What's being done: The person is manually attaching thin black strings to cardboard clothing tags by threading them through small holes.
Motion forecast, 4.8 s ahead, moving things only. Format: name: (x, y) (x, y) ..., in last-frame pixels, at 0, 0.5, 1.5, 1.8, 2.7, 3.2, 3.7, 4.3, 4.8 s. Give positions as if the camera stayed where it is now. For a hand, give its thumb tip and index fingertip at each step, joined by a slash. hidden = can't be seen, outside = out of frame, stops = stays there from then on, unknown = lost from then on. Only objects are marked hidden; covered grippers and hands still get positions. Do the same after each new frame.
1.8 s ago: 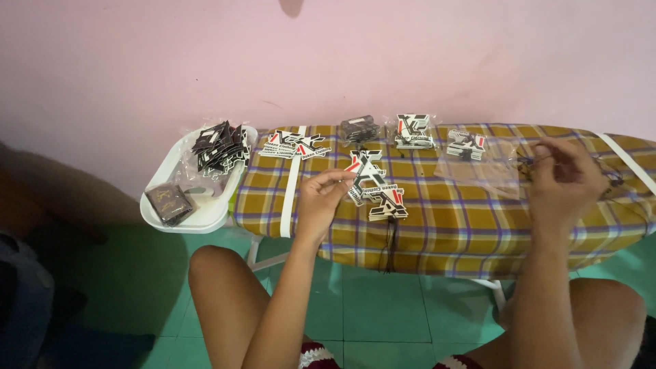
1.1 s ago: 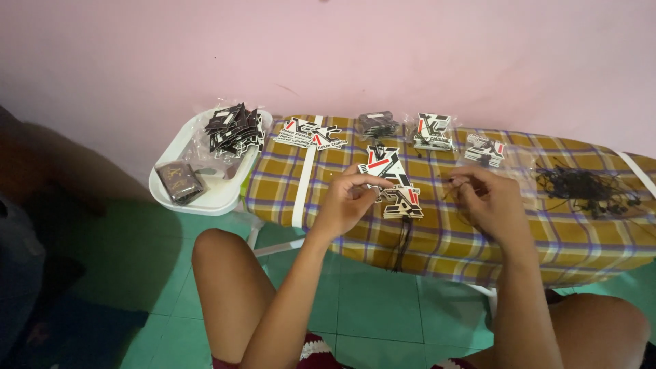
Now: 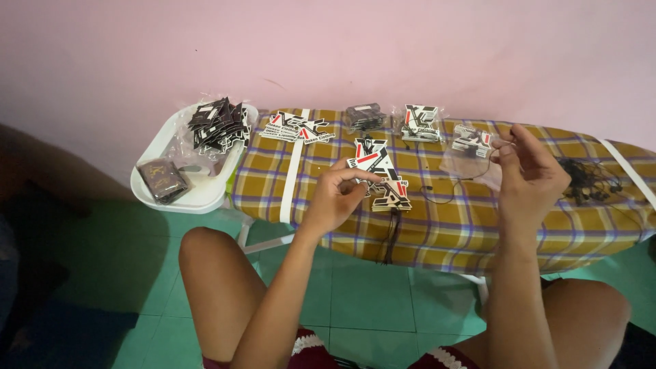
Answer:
white, black and red clothing tag: (369, 168) (368, 166) (355, 157) (345, 152) (368, 165) (376, 172) (389, 178) (386, 185) (377, 164)
thin black tag string: (493, 153) (432, 177) (389, 192) (429, 197) (472, 155) (404, 183) (403, 183) (402, 189) (407, 170)
left hand: (365, 190)/(379, 182) (365, 188)/(378, 179) (364, 177)/(363, 174) (351, 168)/(352, 165) (369, 182)/(375, 165) (374, 185)/(372, 171) (382, 195)/(382, 185) (377, 199)/(379, 193) (367, 174)/(371, 168)
right hand: (503, 147)/(516, 125) (433, 167)/(437, 154) (395, 202)/(390, 189) (450, 212)/(446, 208) (489, 163)/(490, 147) (403, 182)/(400, 175) (396, 182)/(401, 178) (399, 192)/(402, 173) (415, 178)/(420, 176)

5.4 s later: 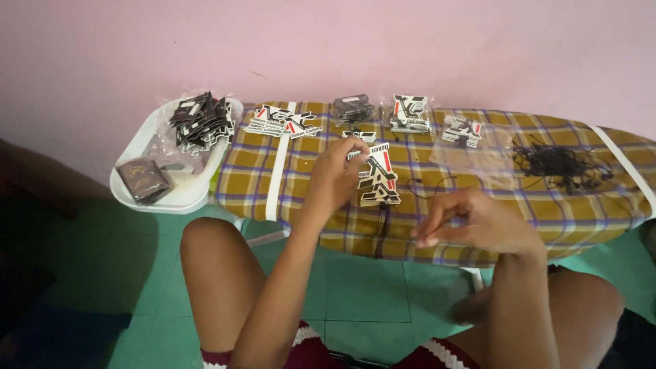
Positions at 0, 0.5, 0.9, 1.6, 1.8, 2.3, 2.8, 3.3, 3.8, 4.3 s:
white, black and red clothing tag: (376, 166) (378, 179) (376, 181) (374, 185) (376, 185) (383, 187) (381, 183) (385, 163) hidden hidden
stack of strung clothing tags: (380, 192) (380, 192) (380, 192) (374, 190) (376, 190) (383, 190) (382, 186) (385, 169) (375, 183) (365, 198)
left hand: (364, 156)/(367, 157) (367, 166)/(372, 170) (372, 173)/(373, 172) (370, 206)/(367, 199) (370, 207)/(366, 196) (371, 211)/(369, 199) (373, 213)/(368, 198) (390, 190)/(381, 177) (384, 206)/(382, 196) (376, 193)/(367, 212)
right hand: (428, 248)/(432, 240) (412, 260)/(410, 250) (409, 235)/(400, 213) (397, 209)/(389, 202) (396, 209)/(388, 201) (451, 196)/(442, 182) (395, 186)/(399, 186) (396, 170)/(425, 152) (375, 210)/(371, 174) (358, 230)/(358, 170)

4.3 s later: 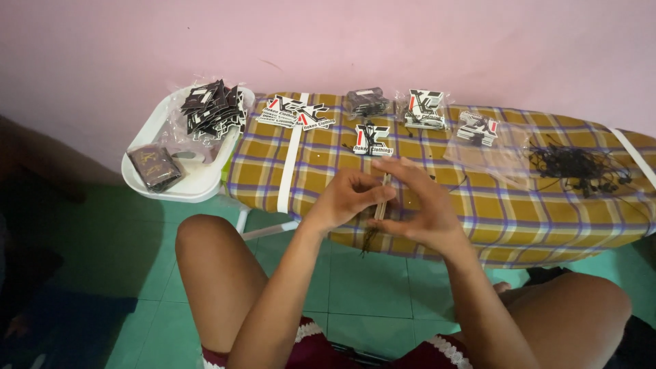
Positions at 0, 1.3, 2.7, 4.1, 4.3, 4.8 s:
stack of strung clothing tags: (383, 196) (395, 194) stops
left hand: (392, 191)/(382, 210) (401, 207)/(394, 198) stops
right hand: (371, 228)/(375, 166) (393, 192)/(394, 167) stops

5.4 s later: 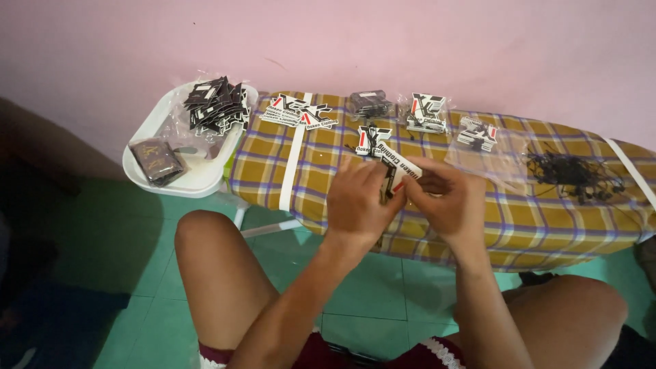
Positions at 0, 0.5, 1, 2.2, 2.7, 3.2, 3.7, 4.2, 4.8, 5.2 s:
white, black and red clothing tag: (396, 167) (388, 190) (386, 191) (399, 193) stops
stack of strung clothing tags: (395, 172) (387, 193) (385, 193) (398, 195) stops
thin black tag string: hidden hidden hidden (446, 189) (465, 166) (457, 163) (454, 174) (423, 165) (411, 173) (410, 177)
white, black and red clothing tag: hidden hidden hidden (301, 103) (304, 102) (322, 98) (393, 156) (391, 166) (394, 176) (399, 173)
left hand: (412, 185)/(387, 173) (389, 228)/(391, 163) (382, 210)/(381, 178) (324, 119)/(302, 93) (329, 127)/(322, 97) (318, 105)/(328, 90) (396, 162)/(398, 148) (395, 170)/(398, 160) (403, 183)/(407, 172) (401, 175)/(413, 165)
right hand: (403, 181)/(411, 160) (405, 191)/(397, 172) (396, 189)/(397, 169) (475, 175)/(477, 172) (495, 168)/(493, 152) (492, 162)/(490, 151) (455, 160)/(453, 153) (427, 162)/(423, 161) (409, 172)/(413, 172) (411, 172)/(419, 157)

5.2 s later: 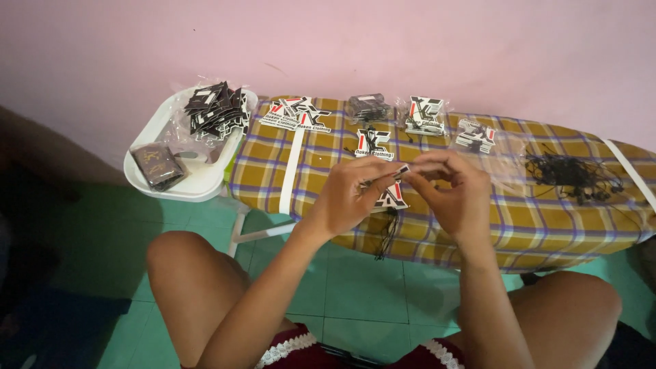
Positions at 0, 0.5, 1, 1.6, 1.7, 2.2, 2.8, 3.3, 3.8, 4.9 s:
thin black tag string: (404, 177) (403, 182) (420, 205) (407, 231) (392, 230) hidden hidden hidden hidden hidden
white, black and red clothing tag: (392, 173) (391, 172) (361, 159) (385, 180) (384, 181) (383, 187) (391, 190) (383, 192) stops
left hand: (394, 176)/(406, 165) (390, 174)/(395, 166) (367, 152)/(364, 133) (392, 168)/(390, 175) (393, 171)/(388, 172) (377, 210)/(377, 192) (379, 211)/(380, 203) (359, 184)/(366, 175) (299, 114)/(290, 100) (295, 112)/(284, 94)
right hand: (404, 172)/(412, 158) (402, 184)/(411, 175) (467, 238)/(469, 233) (428, 269)/(424, 253) (429, 283)/(421, 255) (398, 211)/(389, 195) (398, 218)/(395, 205) (395, 218)/(395, 195) (400, 201)/(398, 178) (603, 203)/(611, 202)

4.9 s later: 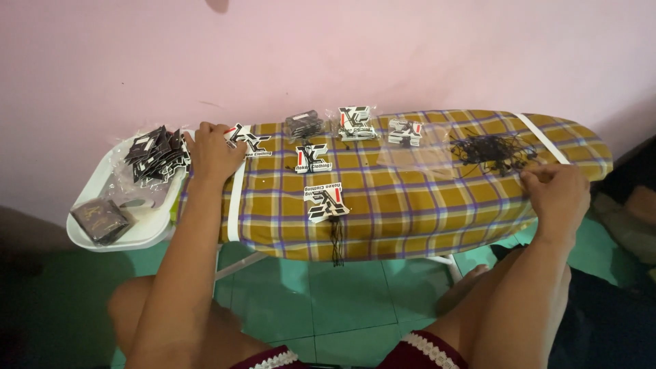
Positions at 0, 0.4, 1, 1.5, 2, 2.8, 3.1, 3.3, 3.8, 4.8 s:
white, black and red clothing tag: (237, 135) (236, 125) (227, 106) (270, 148) (291, 171) (294, 170) (293, 171) (295, 172) (303, 172) (315, 182)
thin black tag string: (523, 170) (531, 166) (513, 156) (437, 144) (389, 182) (358, 182) (358, 184) (357, 188) (361, 195) (338, 189)
left hand: (242, 144)/(229, 130) (238, 137)/(227, 119) (225, 116)/(219, 113) (270, 159)/(263, 146) (300, 177)/(283, 184) (304, 180)/(289, 186) (305, 181)/(290, 188) (303, 182)/(288, 187) (311, 184)/(301, 185) (320, 193)/(318, 189)
right hand: (526, 177)/(533, 175) (549, 167)/(547, 163) (529, 140)/(517, 147) (470, 129)/(463, 133) (402, 152)/(418, 167) (359, 173)/(351, 162) (364, 181)/(349, 159) (361, 189)/(341, 157) (354, 172)/(358, 150) (337, 181)/(337, 179)

